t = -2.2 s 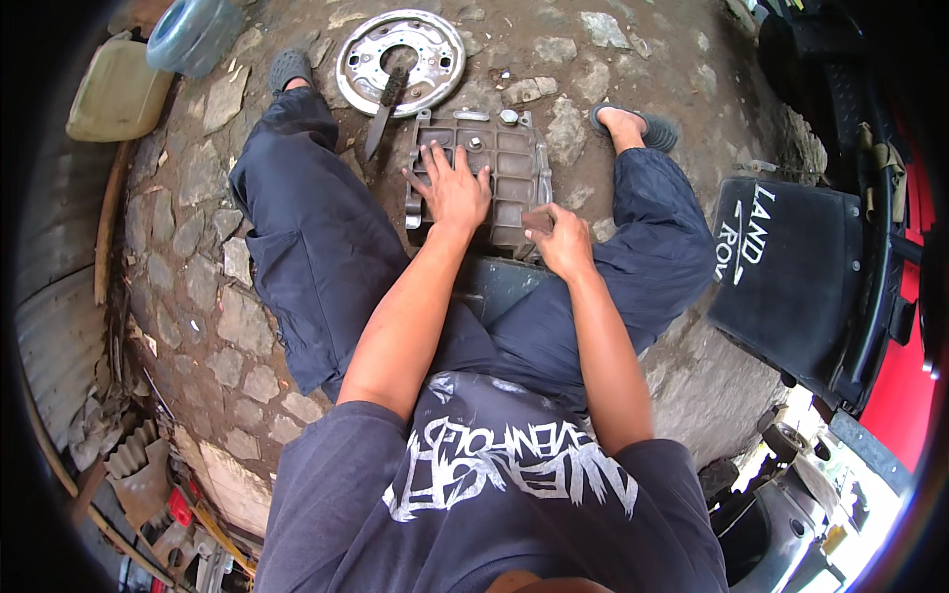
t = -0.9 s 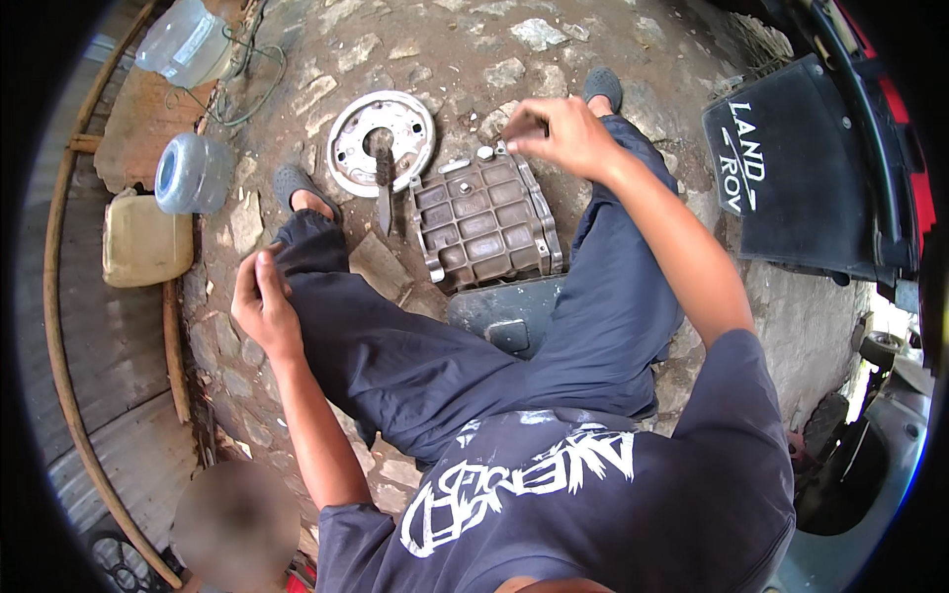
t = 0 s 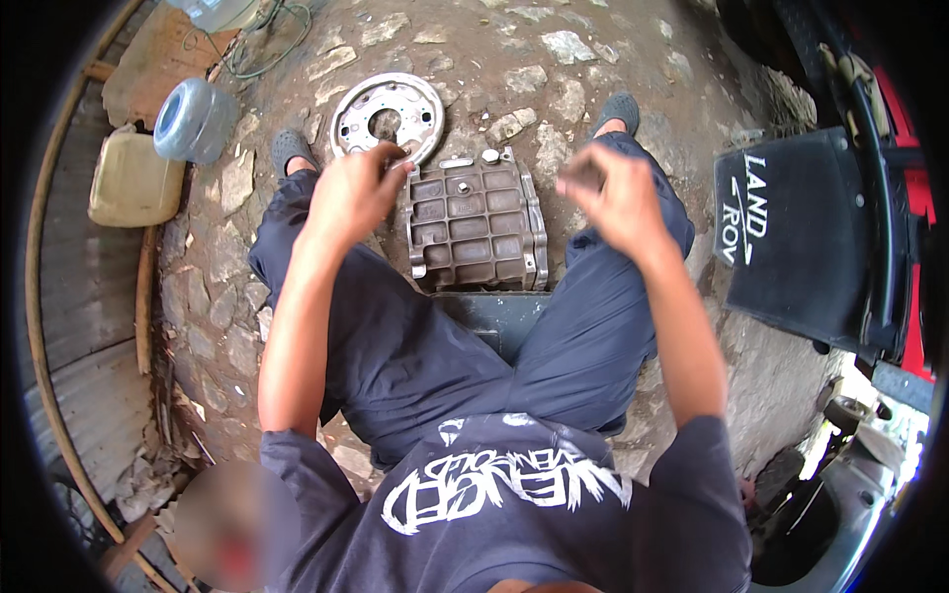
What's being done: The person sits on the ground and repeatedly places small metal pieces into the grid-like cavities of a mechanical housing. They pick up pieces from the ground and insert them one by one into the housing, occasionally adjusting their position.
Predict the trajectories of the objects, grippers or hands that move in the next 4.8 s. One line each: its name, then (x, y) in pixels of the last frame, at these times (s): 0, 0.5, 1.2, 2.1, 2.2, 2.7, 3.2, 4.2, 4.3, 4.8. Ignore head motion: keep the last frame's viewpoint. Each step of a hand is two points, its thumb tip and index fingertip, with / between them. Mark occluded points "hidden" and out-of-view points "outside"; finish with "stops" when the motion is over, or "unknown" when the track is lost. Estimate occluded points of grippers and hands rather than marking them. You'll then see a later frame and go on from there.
small folded brown sandpaper: (578, 178) (534, 242) (538, 257) (532, 252) (535, 257) (537, 258) (537, 255) (553, 251) (546, 259) (538, 258)
left hand: (408, 165)/(397, 161) (508, 264)/(501, 261) (507, 256)/(506, 251) (503, 263)/(504, 251) (502, 265)/(504, 254) (498, 263)/(504, 253) (498, 261)/(504, 254) (490, 255)/(498, 249) stops
right hand: (560, 184)/(573, 170) (538, 258)/(535, 244) (535, 266)/(534, 254) (529, 260)/(527, 250) (530, 264)/(529, 253) (531, 265)/(530, 254) (534, 267)/(532, 254) (542, 263)/(540, 250) (539, 266)/(535, 254) (535, 268)/(533, 258)

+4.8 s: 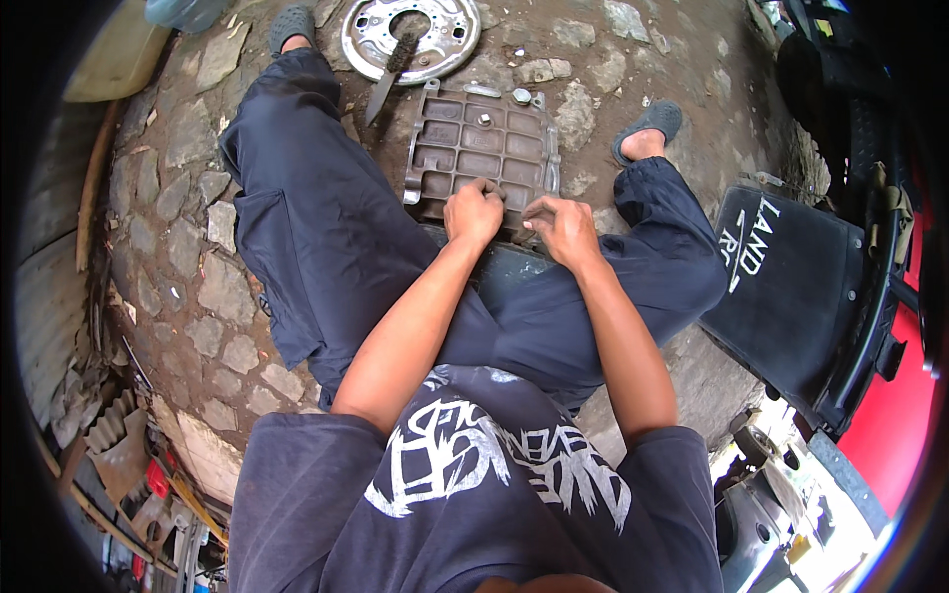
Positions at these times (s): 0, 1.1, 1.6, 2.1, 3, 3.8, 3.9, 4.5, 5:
small folded brown sandpaper: (538, 216) (557, 221) (549, 218) (554, 220) (554, 213) (553, 224) stops
right hand: (532, 225)/(533, 214) (546, 228)/(553, 214) stops

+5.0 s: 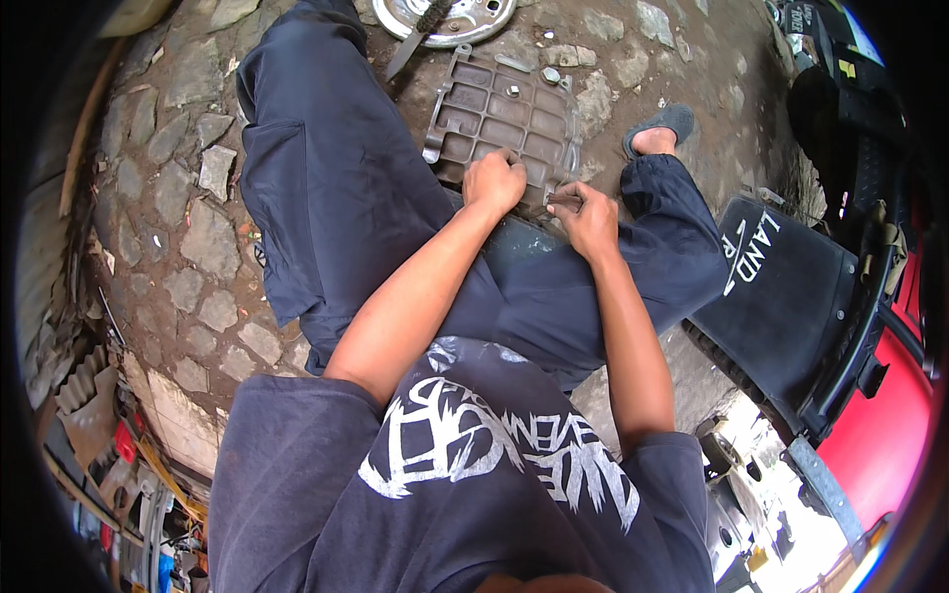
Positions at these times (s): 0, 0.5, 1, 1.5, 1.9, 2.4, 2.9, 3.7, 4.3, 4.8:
small folded brown sandpaper: (565, 202) (562, 197) (565, 202) (559, 192) (570, 202) (616, 185) (526, 228) (680, 117) (641, 107) (652, 112)
left hand: (519, 165)/(515, 164) (517, 164)/(514, 162) (520, 166)/(516, 162) (520, 166)/(517, 164) (521, 166)/(517, 162) (564, 178)/(563, 175) (516, 220)/(517, 219) (528, 184)/(518, 183) (532, 182)/(504, 181) (541, 185)/(509, 180)
right hand: (554, 204)/(561, 194) (551, 204)/(558, 193) (550, 206)/(560, 195) (549, 200)/(558, 189) (556, 205)/(566, 197) (609, 179)/(619, 175) (528, 231)/(538, 222) (685, 104)/(684, 91) (646, 113)/(643, 90) (654, 127)/(662, 122)

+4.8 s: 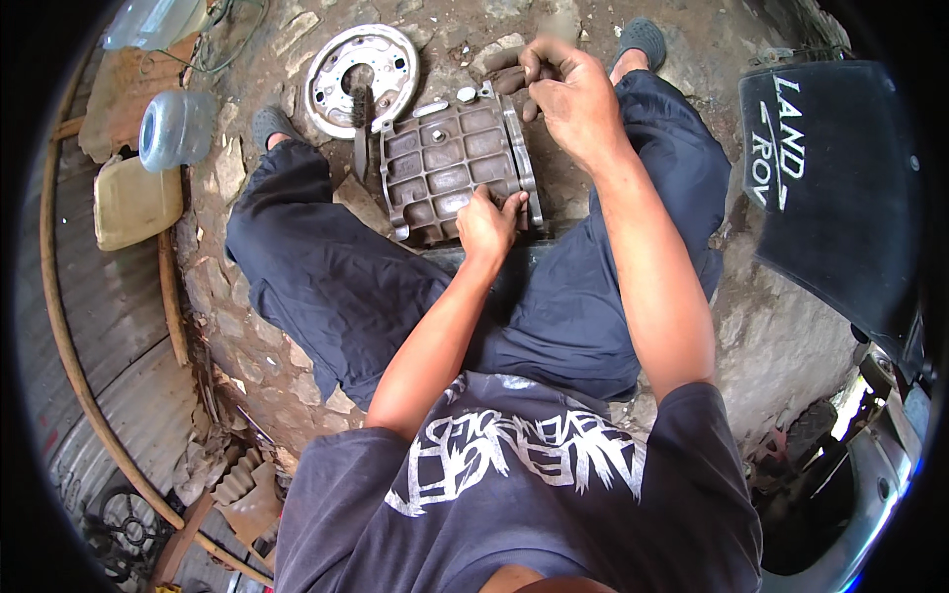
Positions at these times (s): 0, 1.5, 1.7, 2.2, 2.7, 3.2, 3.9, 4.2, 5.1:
small folded brown sandpaper: (512, 80) (520, 62) (521, 59) (533, 62) (549, 67) (550, 72) (530, 63) (397, 120) (430, 112)
left hand: (525, 197)/(496, 208) (518, 204)/(494, 219) (519, 201)/(494, 217) (523, 196)/(498, 215) (520, 199)/(494, 215) (519, 206)/(494, 222) (498, 217)/(488, 218) (386, 135)/(382, 105) (408, 131)/(417, 107)
right hand: (532, 90)/(525, 81) (530, 75)/(519, 65) (524, 62)/(510, 48) (536, 47)/(521, 39) (552, 50)/(540, 39) (552, 55)/(543, 44) (517, 55)/(519, 44) (425, 150)/(420, 105) (464, 109)/(450, 94)

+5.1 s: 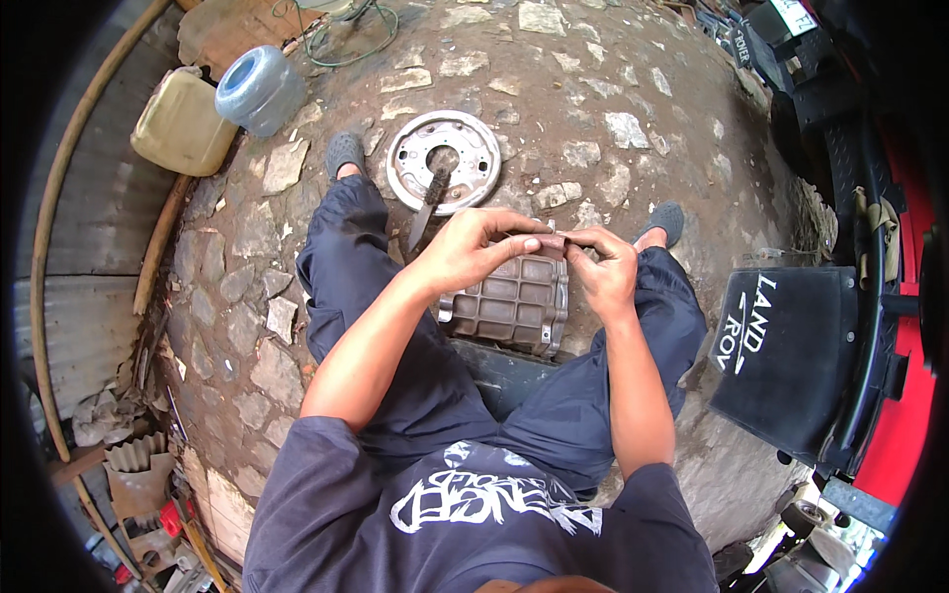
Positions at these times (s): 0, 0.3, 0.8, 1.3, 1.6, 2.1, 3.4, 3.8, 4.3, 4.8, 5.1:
small folded brown sandpaper: (546, 242) (543, 243) (546, 251) (544, 261) (545, 264) (550, 262) (581, 247) (577, 329) (564, 326) stops
left hand: (535, 251)/(541, 234) (525, 246)/(530, 227) (530, 258)/(531, 238) (524, 265)/(527, 251) (531, 270)/(527, 258) (526, 266)/(528, 248) (532, 251)/(519, 234) (529, 336)/(519, 331) (540, 341)/(542, 340) (537, 328)/(539, 337) (535, 329)/(544, 336)
right hand: (564, 249)/(561, 234) (551, 262)/(558, 226) (559, 259)/(554, 240) (546, 268)/(550, 251) (543, 272)/(550, 254) (544, 273)/(551, 256) (568, 259)/(571, 247) (568, 332)/(577, 321) (556, 331)/(565, 321) stops

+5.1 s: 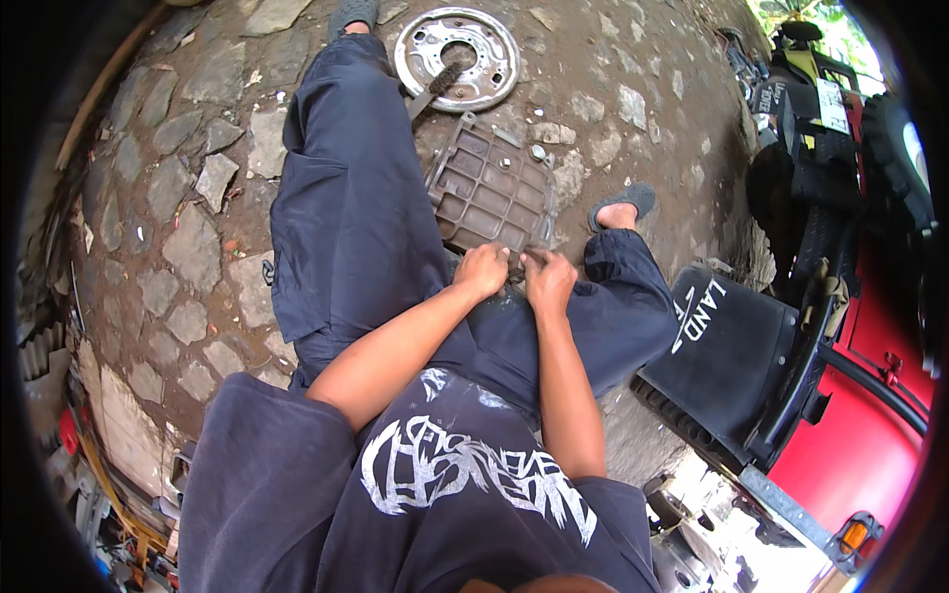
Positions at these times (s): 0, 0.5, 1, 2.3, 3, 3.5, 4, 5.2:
left hand: (504, 251)/(507, 260) (511, 261)/(507, 265) (512, 262)/(508, 265) (502, 277)/(508, 268) (506, 279)/(508, 270) (506, 277)/(508, 269) (507, 274)/(508, 265) (487, 272)/(503, 263)
right hand: (525, 257)/(534, 249) (524, 258)/(537, 252) (526, 260)/(538, 254) (524, 264)/(533, 258) (527, 263)/(536, 257) (527, 263)/(535, 260) (520, 271)/(528, 269) (515, 268)/(520, 268)

